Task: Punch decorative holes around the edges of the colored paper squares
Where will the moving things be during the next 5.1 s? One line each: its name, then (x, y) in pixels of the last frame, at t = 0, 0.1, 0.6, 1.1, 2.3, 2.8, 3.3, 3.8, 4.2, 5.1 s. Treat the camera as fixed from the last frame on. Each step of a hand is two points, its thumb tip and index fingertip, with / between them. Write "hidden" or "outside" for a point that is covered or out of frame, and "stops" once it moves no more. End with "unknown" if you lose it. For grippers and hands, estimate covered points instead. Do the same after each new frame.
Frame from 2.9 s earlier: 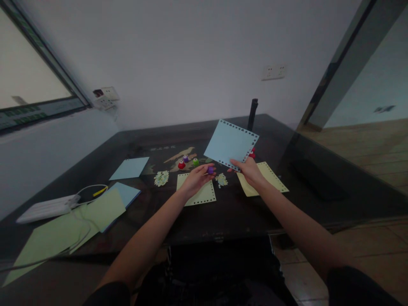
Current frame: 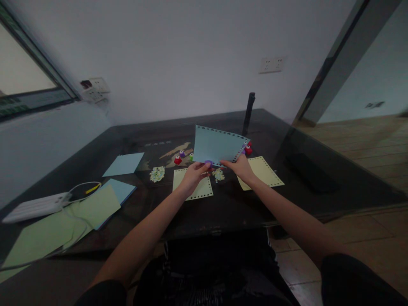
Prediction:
blue paper square with punched edges: (219, 146) (219, 145) (218, 144) (219, 144) (219, 146) (220, 146) (220, 144) (231, 146) (232, 150) (232, 150)
purple craft punch: (208, 164) (208, 163) (206, 163) (206, 163) (206, 163) (206, 163) (205, 163) (215, 165) (216, 168) (218, 169)
left hand: (210, 164)/(210, 165) (209, 164)/(209, 165) (208, 163)/(207, 165) (208, 163)/(208, 164) (208, 163)/(208, 163) (208, 163)/(209, 162) (208, 162)/(208, 163) (218, 164)/(218, 164) (221, 167)/(220, 168) (222, 168)/(221, 168)
right hand: (221, 161)/(222, 154) (220, 161)/(221, 155) (221, 163)/(221, 156) (220, 163)/(221, 155) (220, 163)/(221, 154) (220, 163)/(223, 147) (220, 163)/(222, 148) (229, 166)/(231, 160) stops

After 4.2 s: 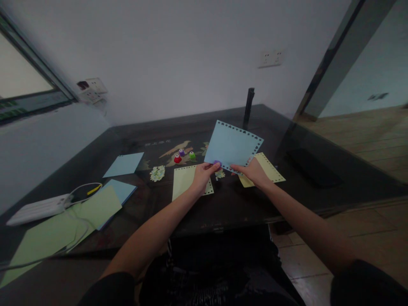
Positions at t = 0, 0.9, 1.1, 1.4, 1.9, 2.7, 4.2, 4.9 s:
blue paper square with punched edges: (232, 146) (232, 147) (234, 145) (237, 142) (238, 141) (242, 139) (280, 134) (289, 131)
purple craft punch: (217, 165) (218, 167) (218, 166) (220, 168) (217, 171) (217, 169) (227, 146) (232, 148)
left hand: (221, 164)/(220, 165) (223, 165)/(222, 165) (223, 166)/(222, 166) (225, 172)/(223, 163) (217, 176)/(222, 161) (218, 174)/(223, 163) (234, 149)/(232, 148) (237, 151)/(233, 149)
right hand: (231, 166)/(232, 157) (231, 166)/(233, 159) (233, 164)/(234, 159) (234, 162)/(236, 158) (235, 161)/(238, 154) (238, 159)/(240, 151) (273, 151)/(273, 149) (278, 148)/(279, 146)

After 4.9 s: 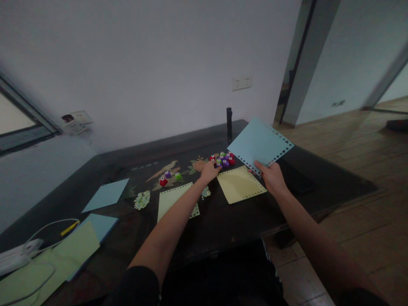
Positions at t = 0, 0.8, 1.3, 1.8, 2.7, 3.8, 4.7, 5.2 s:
blue paper square with punched edges: (259, 145) (260, 145) (257, 142) (252, 146) (237, 166) (240, 183) stops
purple craft punch: (215, 164) (218, 158) hidden hidden hidden (237, 157) stops
left hand: (221, 167)/(218, 164) (223, 158)/(221, 156) unknown
right hand: (254, 162)/(255, 159) (254, 161)/(255, 158) (253, 160)/(252, 158) (250, 162)/(249, 162) (251, 164)/(253, 159) (251, 176)/(249, 171) stops

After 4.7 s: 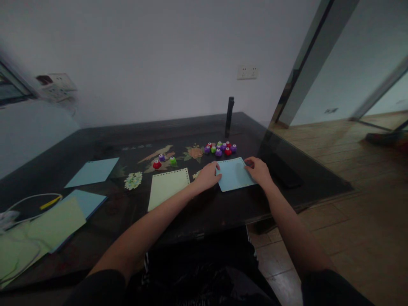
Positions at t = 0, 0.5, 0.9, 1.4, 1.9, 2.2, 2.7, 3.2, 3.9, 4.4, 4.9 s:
green paper square with punched edges: (169, 188) (169, 188) (169, 188) (169, 188) (169, 188) (169, 188) (168, 187) (167, 184) (177, 178) stops
left hand: (219, 176)/(220, 170) (218, 169)/(217, 159) (220, 173)/(221, 160) (166, 176)/(170, 171) (168, 185)/(165, 171) stops
right hand: (246, 167)/(245, 162) (245, 166)/(242, 161) (244, 166)/(243, 161) (207, 165)/(203, 159) (181, 178)/(182, 170) (182, 176)/(181, 170) (182, 172)/(180, 167) (182, 165)/(181, 163) (185, 157)/(185, 156) stops

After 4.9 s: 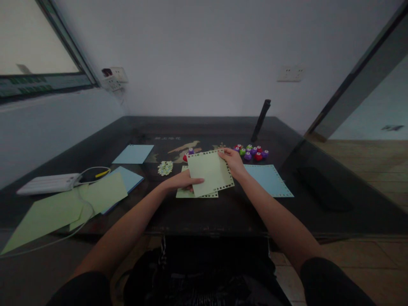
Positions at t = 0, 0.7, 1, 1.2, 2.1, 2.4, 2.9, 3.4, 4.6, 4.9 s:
green paper square with punched edges: (210, 173) (210, 172) (210, 172) (210, 171) (179, 143) (169, 140) (172, 142) (176, 143) (212, 148) (211, 147)
purple craft punch: (191, 151) (191, 151) (191, 151) (191, 151) (191, 151) (191, 151) hidden hidden (233, 164) (232, 163)
left hand: (203, 182)/(202, 183) (204, 183)/(203, 182) (204, 183)/(202, 183) (204, 182)/(203, 182) (184, 152)/(184, 156) (179, 149)/(178, 151) (182, 150)/(182, 152) (187, 154)/(186, 155) (219, 166)/(217, 169) (219, 166)/(217, 166)
right hand: (218, 153)/(218, 152) (218, 153)/(218, 152) (217, 153)/(218, 153) (218, 152)/(218, 152) (215, 149)/(214, 150) (201, 149)/(200, 148) (193, 154)/(190, 150) unknown

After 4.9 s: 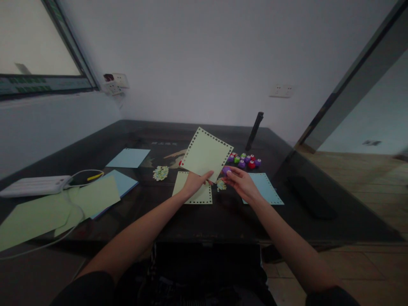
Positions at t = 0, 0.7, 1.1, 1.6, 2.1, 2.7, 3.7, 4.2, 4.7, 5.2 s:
green paper square with punched edges: (207, 155) (210, 156) (212, 158) (214, 160) stops
left hand: (214, 172)/(213, 173) (216, 176)/(214, 178) (215, 177)/(215, 173) (216, 178)/(214, 170) (215, 178)/(212, 166) stops
right hand: (227, 173)/(225, 168) (226, 175)/(225, 170) (226, 175)/(226, 170) (224, 178)/(226, 174) stops

